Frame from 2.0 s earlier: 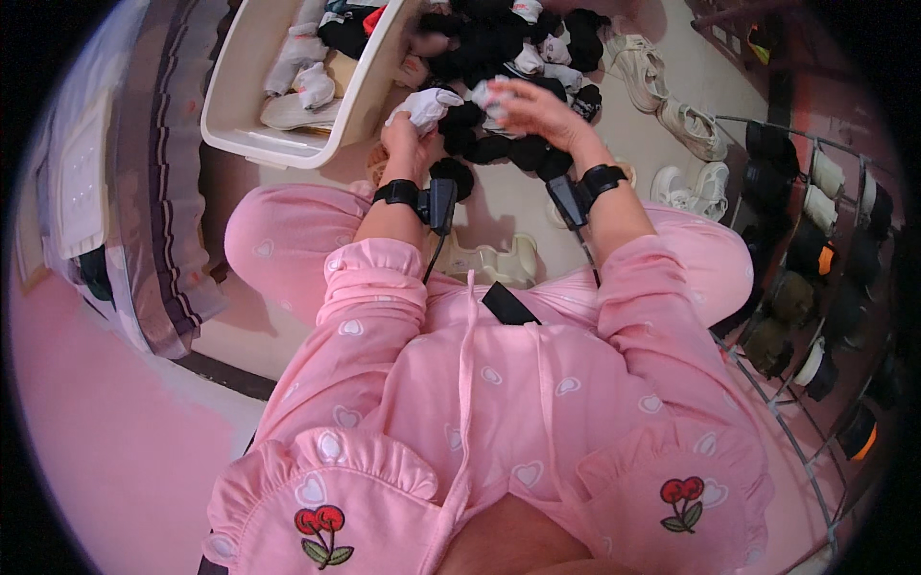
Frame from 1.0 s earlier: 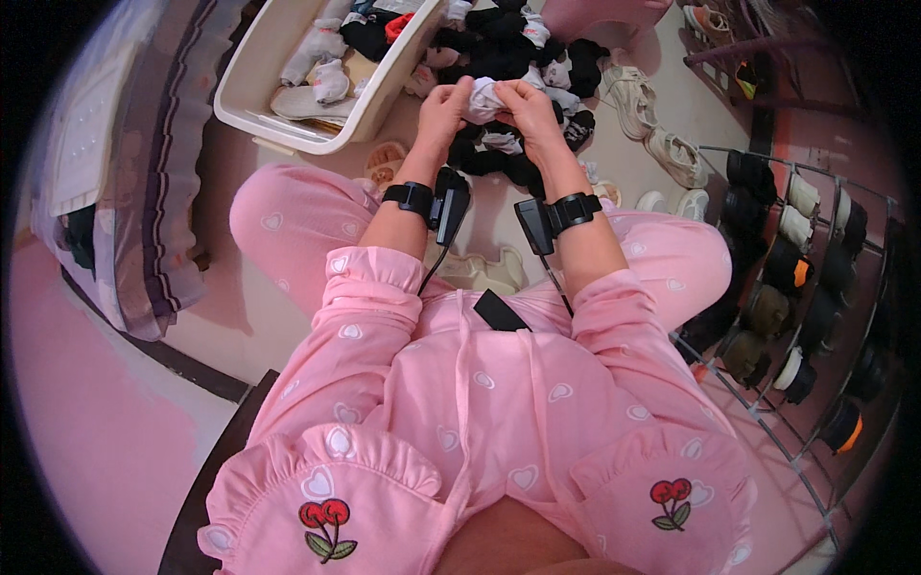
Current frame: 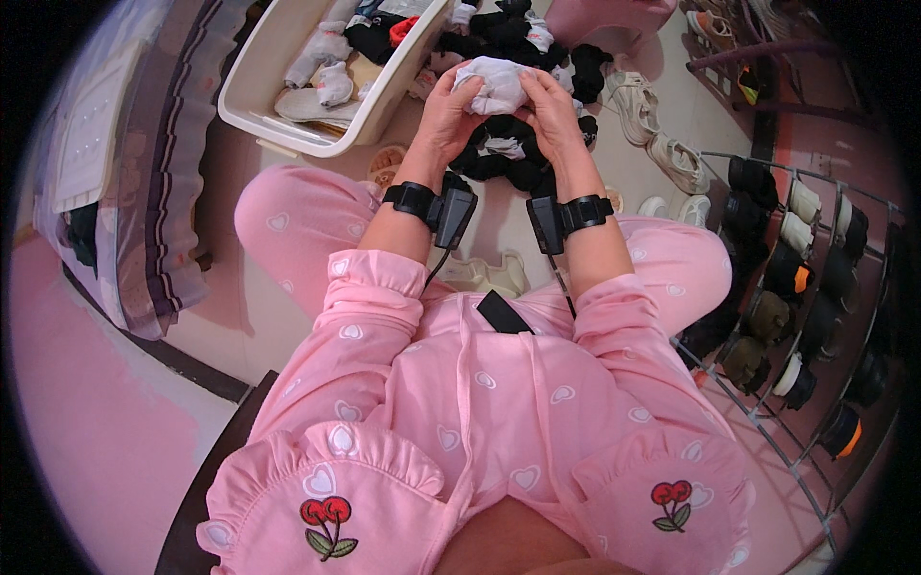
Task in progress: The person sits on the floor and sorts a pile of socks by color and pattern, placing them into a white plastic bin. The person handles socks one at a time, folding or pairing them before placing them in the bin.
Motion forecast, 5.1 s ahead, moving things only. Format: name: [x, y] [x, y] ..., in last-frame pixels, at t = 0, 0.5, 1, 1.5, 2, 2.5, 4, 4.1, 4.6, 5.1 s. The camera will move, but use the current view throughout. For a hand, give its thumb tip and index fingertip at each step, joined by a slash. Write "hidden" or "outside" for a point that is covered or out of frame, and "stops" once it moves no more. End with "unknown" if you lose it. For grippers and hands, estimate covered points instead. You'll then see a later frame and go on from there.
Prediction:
white sock bundle: [492, 85] [450, 71] [356, 57] stops
black sock ball: [455, 190] [455, 190] [455, 190] [451, 190] [475, 139] [486, 101] [491, 92] [477, 93] [343, 62] [345, 112]
left hand: [479, 77]/[477, 65] [443, 64]/[444, 57] [373, 65]/[390, 62] [425, 95]/[434, 98] [461, 121]/[461, 129] [482, 99]/[480, 96] [487, 88]/[481, 69] [484, 85]/[475, 72] [363, 56]/[319, 53] [442, 76]/[439, 65]
right hand: [524, 74]/[516, 71] [497, 61]/[482, 61] [456, 160]/[458, 163] [462, 212]/[458, 204] [489, 138]/[491, 148] [503, 105]/[507, 115] [497, 87]/[505, 71] [491, 88]/[497, 73] [483, 78]/[472, 80] [469, 84]/[471, 90]

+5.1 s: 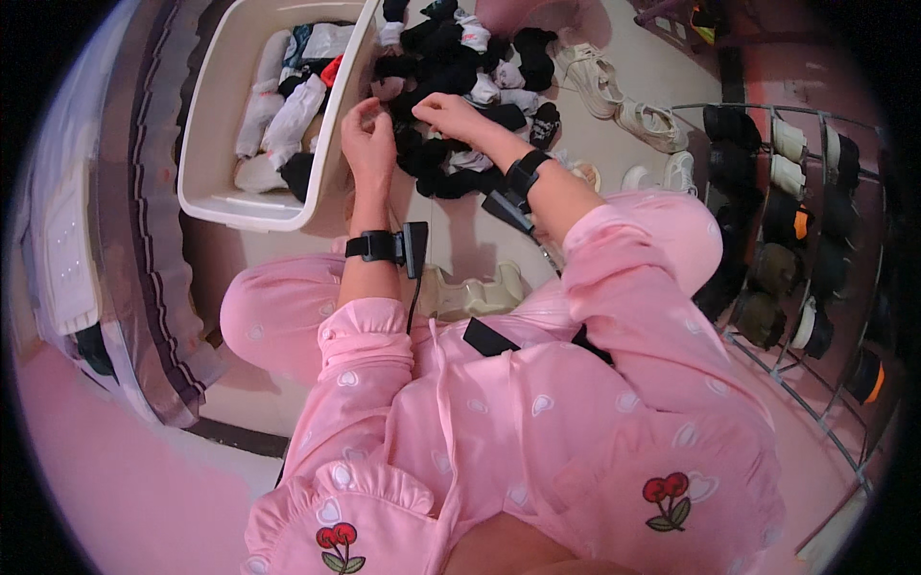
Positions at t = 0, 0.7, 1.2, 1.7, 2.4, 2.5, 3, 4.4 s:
black rolled sock pair: hidden [401, 109] [415, 113] [422, 122] [427, 125] [429, 130] [429, 134] [444, 133]
thin black socks: hidden outside outside outside outside outside [402, 12] [484, 62]
black and white sock roll: [391, 32] [391, 32] [390, 44] [431, 69] [446, 71] stops
dark patterned sock ball: hidden hidden [444, 14] [444, 14] [448, 61] [454, 67] hidden [461, 52]
pale gray sock roll: hidden hidden [473, 35] [473, 35] [512, 45] [495, 41] stops
left hand: [383, 113]/[377, 102] [406, 120]/[387, 116] [420, 120]/[396, 112] [428, 126]/[412, 120] [434, 127]/[423, 121] [437, 132]/[428, 126] [435, 132]/[427, 130] [459, 139]/[443, 124]
right hand: [413, 112]/[418, 115] [417, 22]/[419, 11] [400, 53]/[384, 25] [440, 80]/[440, 61] [454, 66]/[447, 53] [460, 74]/[455, 59] [420, 58]/[417, 52] [500, 105]/[498, 82]

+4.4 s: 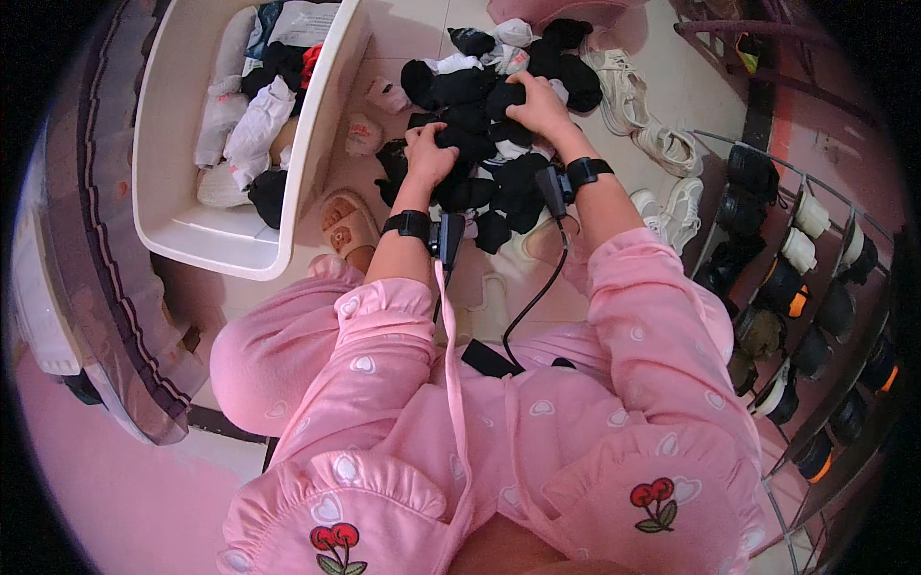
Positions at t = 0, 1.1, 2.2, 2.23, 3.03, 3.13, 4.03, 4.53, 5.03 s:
black rolled sock pair: [439, 138] [263, 112] [240, 135] stops
thin black socks: [509, 95] [558, 257] [462, 357] [461, 355] [473, 390] [460, 389] [468, 384] [469, 427] [453, 355]
left hand: [456, 145]/[439, 122] [389, 115]/[413, 103] [472, 181]/[467, 143] [471, 183]/[467, 142] [460, 189]/[463, 169] [469, 178]/[472, 155] [470, 172]/[473, 158] [487, 196]/[489, 186] [394, 142]/[411, 143]
right hand: [509, 110]/[510, 81] [555, 82]/[512, 81] [478, 178]/[482, 157] [478, 178]/[481, 159] [510, 154]/[512, 149] [494, 165]/[493, 159] [494, 168]/[493, 158] [488, 177]/[487, 165] [502, 166]/[497, 156]

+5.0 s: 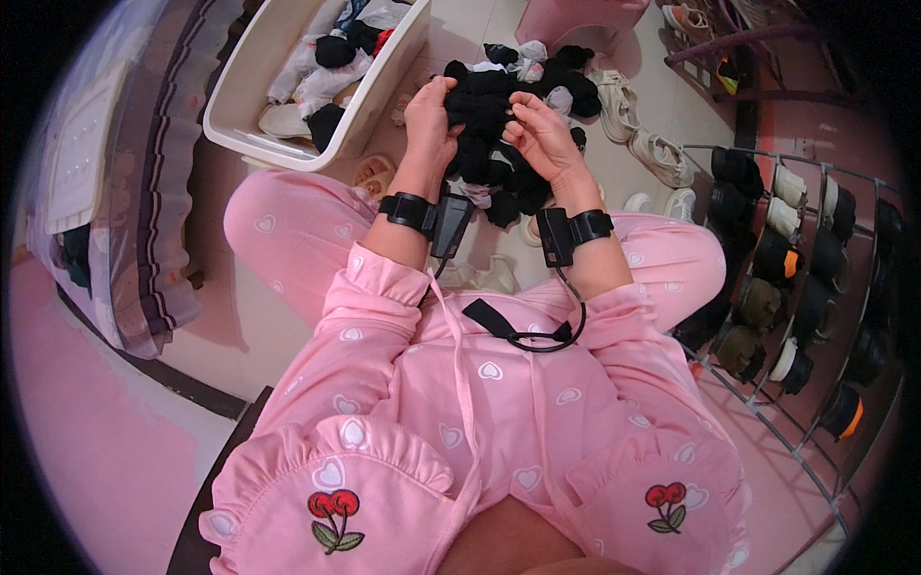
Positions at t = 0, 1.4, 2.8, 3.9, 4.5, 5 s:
thin black socks: [478, 114] [482, 91] [486, 107] [500, 119] stops
left hand: [442, 78]/[453, 82] [438, 76]/[450, 78] [479, 87]/[489, 90] [495, 106]/[504, 106] [483, 96]/[490, 110] [483, 96]/[501, 108]
right hand: [517, 104]/[513, 98] [544, 89]/[538, 89] [499, 113]/[501, 89] [514, 100]/[509, 110] [511, 96]/[507, 96] [524, 90]/[517, 94]

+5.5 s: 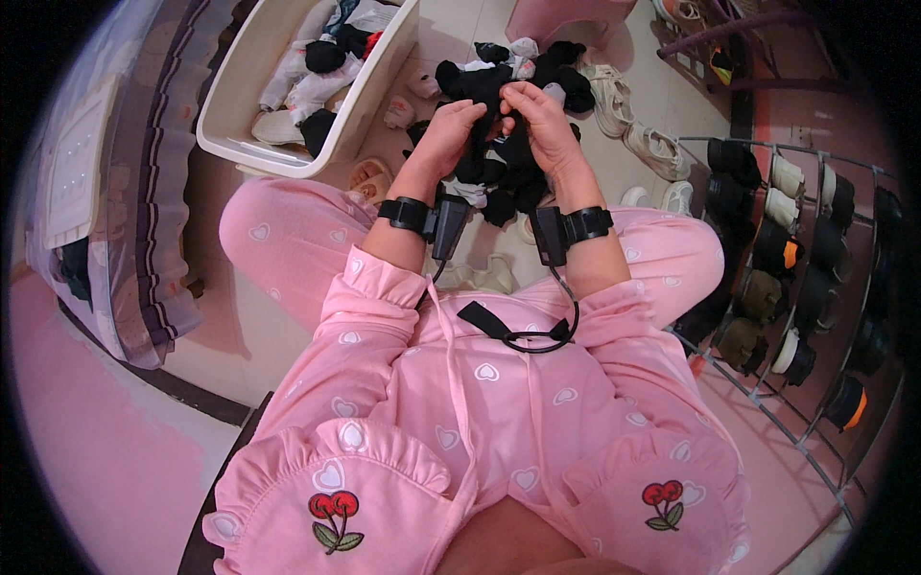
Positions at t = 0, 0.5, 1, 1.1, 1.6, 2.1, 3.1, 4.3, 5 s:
thin black socks: [486, 115] [486, 103] [493, 85] [498, 86] [491, 87] [491, 87] [490, 106] [481, 98] [485, 113]
left hand: [483, 103]/[493, 110] [476, 99]/[469, 90] [493, 101]/[486, 90] [487, 96]/[485, 86] [489, 102]/[490, 65] [482, 99]/[472, 67] [497, 101]/[485, 91] [467, 111]/[466, 97] [484, 115]/[499, 93]
right hand: [509, 90]/[500, 94] [493, 100]/[484, 82] [506, 89]/[501, 86] [509, 87]/[506, 88] [495, 95]/[503, 85] [509, 87]/[511, 89] [507, 86]/[505, 85] [488, 102]/[491, 105] [494, 100]/[490, 103]

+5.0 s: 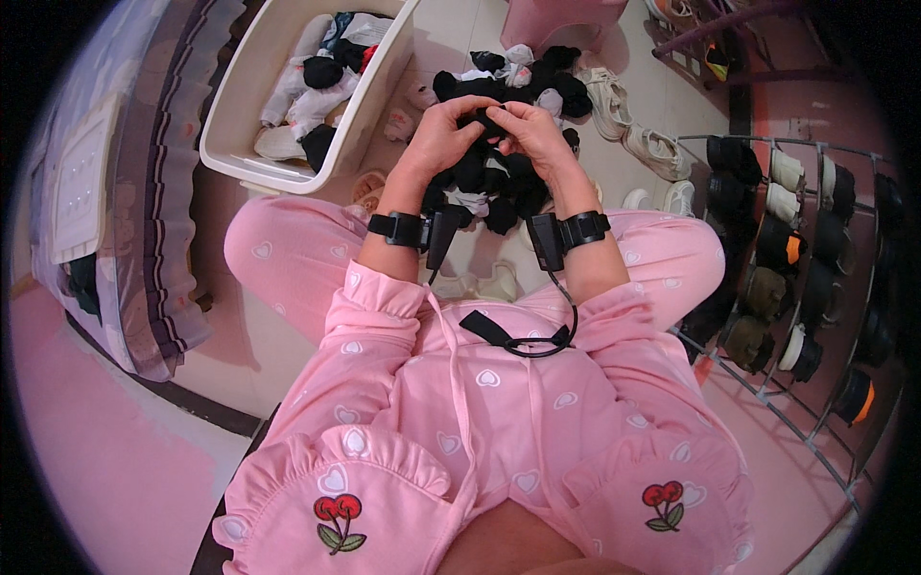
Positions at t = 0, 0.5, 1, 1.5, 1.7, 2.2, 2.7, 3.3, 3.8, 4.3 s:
thin black socks: [482, 122] [473, 119] [483, 110] [488, 108] [480, 110] [459, 110] [265, 110] [272, 117] stops
thick black sock bundle: [563, 86] [563, 86] [563, 86] [563, 86] [563, 86] [563, 86] [563, 86] [563, 86] [559, 89] [454, 26]
left hand: [480, 125]/[493, 102] [474, 117]/[471, 108] [472, 110]/[470, 101] [489, 109]/[486, 100] [475, 95]/[472, 95] [445, 95]/[449, 94] [285, 98]/[321, 76] [460, 104]/[465, 108] [461, 123]/[465, 128] [415, 60]/[411, 56]
right hand: [489, 109]/[485, 112] [483, 116]/[483, 111] [501, 106]/[499, 109] [509, 93]/[501, 104] [496, 95]/[488, 105] [480, 110]/[483, 114] [520, 86]/[514, 86] [535, 85]/[541, 79] [556, 101]/[576, 90] [465, 45]/[463, 29]

